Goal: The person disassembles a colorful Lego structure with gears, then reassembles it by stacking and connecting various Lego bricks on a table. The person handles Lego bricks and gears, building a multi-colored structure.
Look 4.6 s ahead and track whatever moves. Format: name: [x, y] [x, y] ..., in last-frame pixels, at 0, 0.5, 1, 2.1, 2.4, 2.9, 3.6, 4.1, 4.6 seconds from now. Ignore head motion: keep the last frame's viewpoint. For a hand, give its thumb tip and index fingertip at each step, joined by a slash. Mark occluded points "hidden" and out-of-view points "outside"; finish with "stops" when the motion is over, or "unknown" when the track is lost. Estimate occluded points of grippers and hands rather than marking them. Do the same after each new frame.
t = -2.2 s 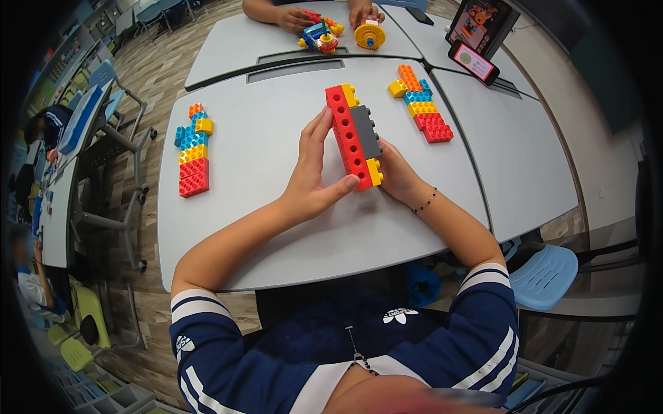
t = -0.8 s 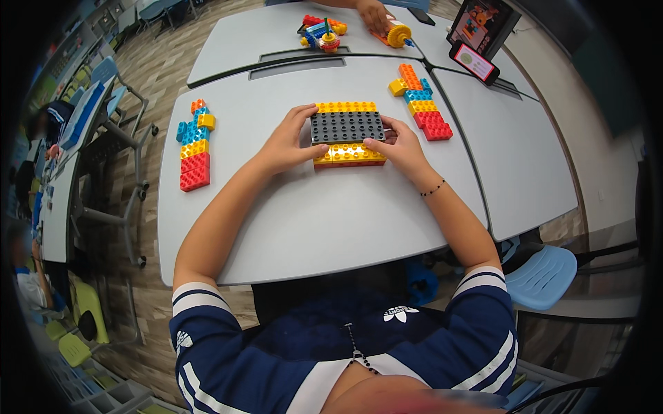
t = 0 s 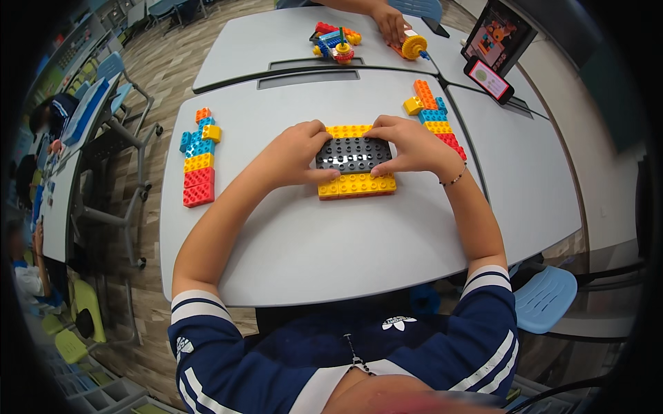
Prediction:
dark gray studded plate: [353, 154] [354, 161] [354, 162] [353, 163] [353, 163] [348, 163] [352, 148] [381, 97] [333, 100]
dark gray studded plate: hidden hidden hidden hidden hidden hidden [357, 173] [357, 173] [350, 198]
long yellow brick: [353, 131] [353, 131] [353, 131] [353, 131] [353, 131] [353, 131] [353, 131] [353, 131] [347, 161]
small square yellow brick: hidden hidden hidden hidden hidden hidden hidden [369, 136] [373, 158]
small square yellow brick: [327, 188] [327, 188] [327, 188] [327, 188] [327, 188] [327, 188] [327, 188] [327, 188] [323, 223]
long yellow brick: [357, 185] [357, 185] [357, 185] [357, 185] [357, 185] [357, 185] [357, 185] [357, 185] [353, 217]
small square yellow brick: [385, 183] [385, 183] [385, 183] [385, 183] [385, 183] [385, 183] [385, 183] [385, 183] [383, 216]
left hand: [332, 176]/[326, 141] [333, 183]/[323, 145] [333, 184]/[321, 147] [337, 188]/[331, 144] [337, 186]/[327, 145] [334, 183]/[324, 144] [340, 171]/[324, 111] [339, 167]/[331, 134] [335, 204]/[333, 168]
right hand: [375, 174]/[369, 137] [374, 179]/[370, 144] [375, 181]/[370, 144] [374, 185]/[370, 145] [373, 184]/[369, 145] [363, 179]/[359, 145] [369, 166]/[364, 129] [397, 103]/[378, 107] [345, 113]/[349, 89]

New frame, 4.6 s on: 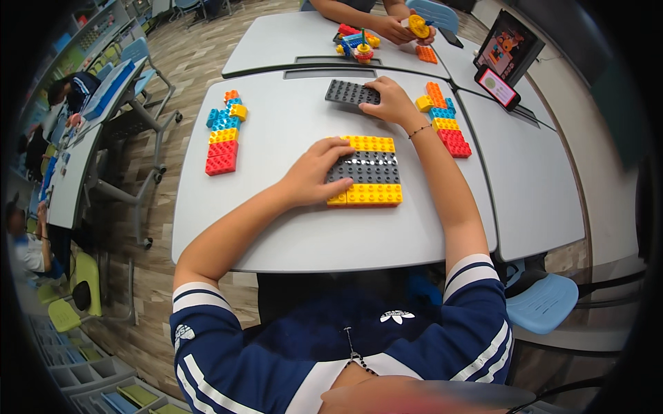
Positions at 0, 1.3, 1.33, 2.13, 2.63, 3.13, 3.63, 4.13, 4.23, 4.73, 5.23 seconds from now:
dark gray studded plate: [352, 93] [334, 92] stops
dark gray studded plate: [364, 168] [361, 171] [362, 170] [362, 167] [358, 166] [365, 150] [358, 111] [335, 118] [336, 119] [334, 113] [340, 111]
long yellow brick: [363, 143] [358, 147] [357, 146] [352, 140] [348, 141] [334, 146] [351, 149] [354, 154] stops
small square yellow brick: [385, 144] [383, 146] [382, 145] [376, 139] [372, 135] [372, 136] [373, 137] [373, 137] [373, 137] [373, 137] [375, 149]
small square yellow brick: [337, 197] [335, 200] [336, 200] [337, 199] [339, 198] [340, 199] [340, 207] stops
long red brick with holes: hidden hidden hidden [327, 173] [328, 181] [328, 170] [332, 186] stops
long red brick with holes: hidden hidden hidden hidden hidden [344, 170] [350, 176] [350, 183] stops
left hand: [349, 184]/[349, 151] [322, 189]/[335, 152] [323, 187]/[334, 149] [332, 192]/[345, 155] [333, 185]/[345, 156] [340, 183]/[338, 132] [343, 196]/[357, 168] [343, 200]/[357, 174] [343, 200]/[357, 174] [336, 169]/[336, 136] [349, 164]/[337, 148]
right hand: [362, 106]/[367, 85] [388, 175]/[392, 162] [388, 175]/[392, 161] [365, 194]/[361, 143] [360, 197]/[351, 145] [373, 171]/[369, 129] [360, 122]/[365, 102] [334, 133]/[338, 107] [336, 134]/[339, 107] [335, 114]/[341, 91] [357, 168]/[364, 135]

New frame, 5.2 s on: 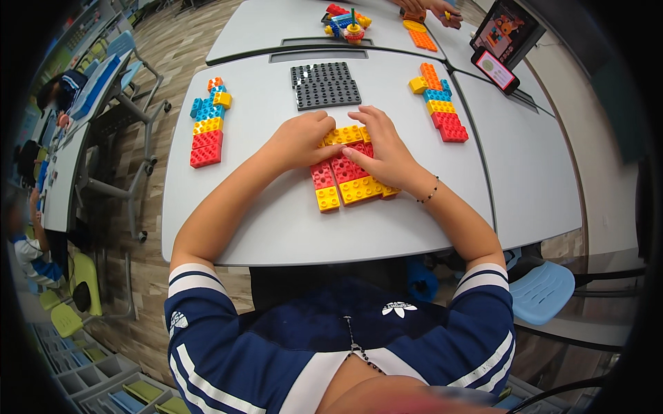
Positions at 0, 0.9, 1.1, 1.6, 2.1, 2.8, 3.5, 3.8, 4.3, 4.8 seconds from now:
small square yellow brick: [327, 138] [303, 128] [294, 123] [292, 128] stops
small square yellow brick: [366, 134] [372, 135] [372, 135] [372, 135] [374, 137] [361, 111] stops
long red brick with holes: [371, 146] [371, 146] [371, 146] [371, 146] [382, 164] [371, 147] stops
left hand: [339, 149]/[326, 133] [317, 129]/[300, 131] [308, 128]/[293, 122] [344, 137]/[332, 120] [384, 171]/[362, 136] [360, 148]/[343, 130] [359, 147]/[338, 137] stops
right hand: [346, 153]/[354, 119] [334, 211]/[322, 186] [332, 211]/[324, 186] [372, 148]/[369, 122] [375, 148]/[371, 132] [361, 117]/[364, 106] [340, 212]/[339, 192] stops

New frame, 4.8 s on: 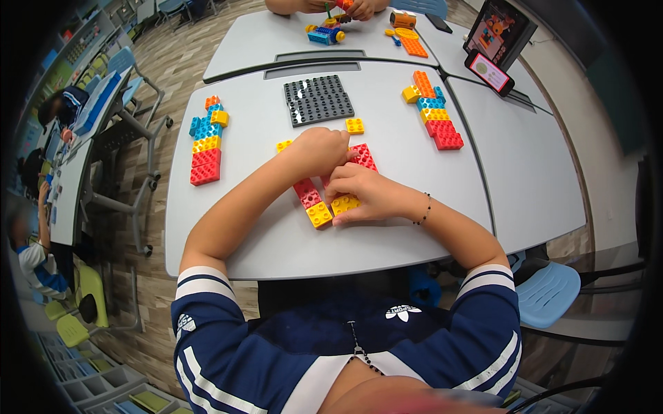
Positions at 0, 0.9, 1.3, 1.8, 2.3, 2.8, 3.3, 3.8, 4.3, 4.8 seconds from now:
long yellow brick: [340, 143] [327, 131] [325, 134] stops
small square yellow brick: [319, 214] [319, 214] [319, 214] [315, 222] [323, 228] [290, 235] stops
long yellow brick: [346, 204] [344, 210] [344, 211] [340, 212] [340, 212] [340, 212] [343, 210] [342, 211] [344, 210] [346, 247]
long red brick with holes: [307, 191] [307, 191] [307, 191] [289, 185] [302, 189] [311, 208] stops
long red brick with holes: hidden [325, 169] [326, 171] [336, 192] stops
long red brick with holes: hidden [342, 160] [343, 161] [353, 187] stops
left hand: [354, 154]/[333, 148] [342, 139]/[327, 124] [332, 148]/[322, 140] [324, 235]/[319, 205] [323, 238]/[317, 215] [296, 240]/[287, 218] [337, 183]/[361, 164] [337, 184]/[362, 167] [337, 183]/[360, 171] [335, 178]/[361, 161]
right hand: [337, 227]/[333, 204] [337, 232]/[333, 207] [339, 229]/[334, 203] [340, 229]/[313, 190] [334, 225]/[310, 189] [337, 225]/[312, 184] [351, 222]/[339, 199] [347, 223]/[344, 201] [348, 222]/[348, 201] [358, 248]/[348, 234]

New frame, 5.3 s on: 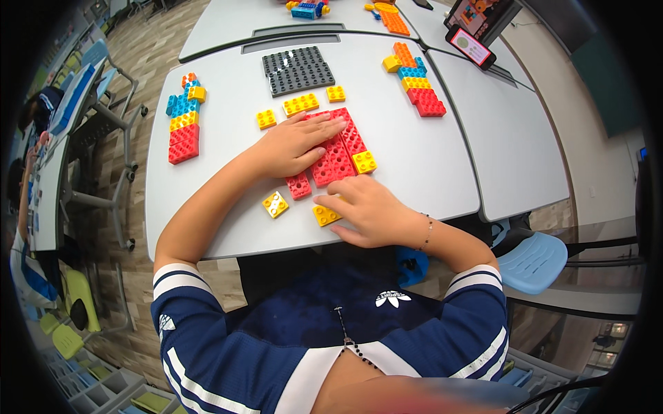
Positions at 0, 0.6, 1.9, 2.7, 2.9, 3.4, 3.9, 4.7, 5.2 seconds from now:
small square yellow brick: [266, 119] [266, 119] [266, 119] [266, 119] [266, 119] [266, 119] [266, 119] [266, 119] [278, 108]
small square yellow brick: [364, 162] hidden [388, 190] stops
long red brick with holes: [351, 137] [344, 111] [353, 143] stops
left hand: [320, 148]/[344, 126] [345, 146]/[368, 130] [306, 111]/[323, 95] [250, 115]/[256, 110] [243, 117]/[251, 111] [246, 126]/[253, 111] [249, 127]/[254, 111] [258, 133]/[261, 120] [276, 122]/[275, 107]
right hand: [338, 224]/[328, 199] [342, 161]/[355, 164] [379, 181]/[388, 175] [363, 95]/[358, 100] [362, 106]/[361, 105] [363, 119]/[358, 107] [363, 119]/[359, 106] [355, 119]/[348, 97] [346, 116]/[336, 100]

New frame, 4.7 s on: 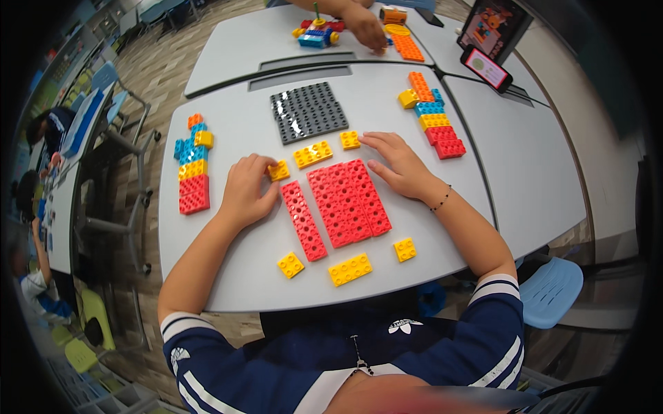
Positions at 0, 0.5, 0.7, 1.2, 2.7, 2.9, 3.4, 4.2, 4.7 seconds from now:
small square yellow brick: [278, 171] [289, 157] [289, 153] [291, 150] [295, 146] stops
long yellow brick: [313, 154] [317, 153] [316, 152] [319, 150] [319, 142] stops
long red brick with holes: [304, 220] [304, 220] [304, 220] [304, 220] [304, 220] [304, 220] [304, 220] [303, 192] [300, 188]
long red brick with holes: [328, 207] [328, 207] [328, 207] [328, 207] [328, 207] [328, 207] [328, 207] [322, 193] [318, 184]
long red brick with holes: [349, 202] [349, 202] [349, 202] [349, 202] [349, 202] [349, 202] [349, 202] [342, 189] [337, 181]
long red brick with holes: [370, 198] [370, 198] [370, 198] [370, 198] [370, 198] [370, 198] [370, 198] [362, 185] [357, 178]
left hand: [271, 182]/[272, 168] [289, 169]/[287, 153] [297, 161]/[290, 145] [305, 160]/[295, 145] [314, 158]/[294, 105] [314, 158]/[294, 106] [293, 161]/[277, 116] [300, 194]/[288, 154] [319, 222]/[322, 181]
right hand: [371, 165]/[363, 140] [361, 162]/[351, 143] [360, 159]/[348, 142] [361, 158]/[351, 149] [332, 153]/[335, 95] [332, 155]/[335, 98] [351, 146]/[348, 108] unknown

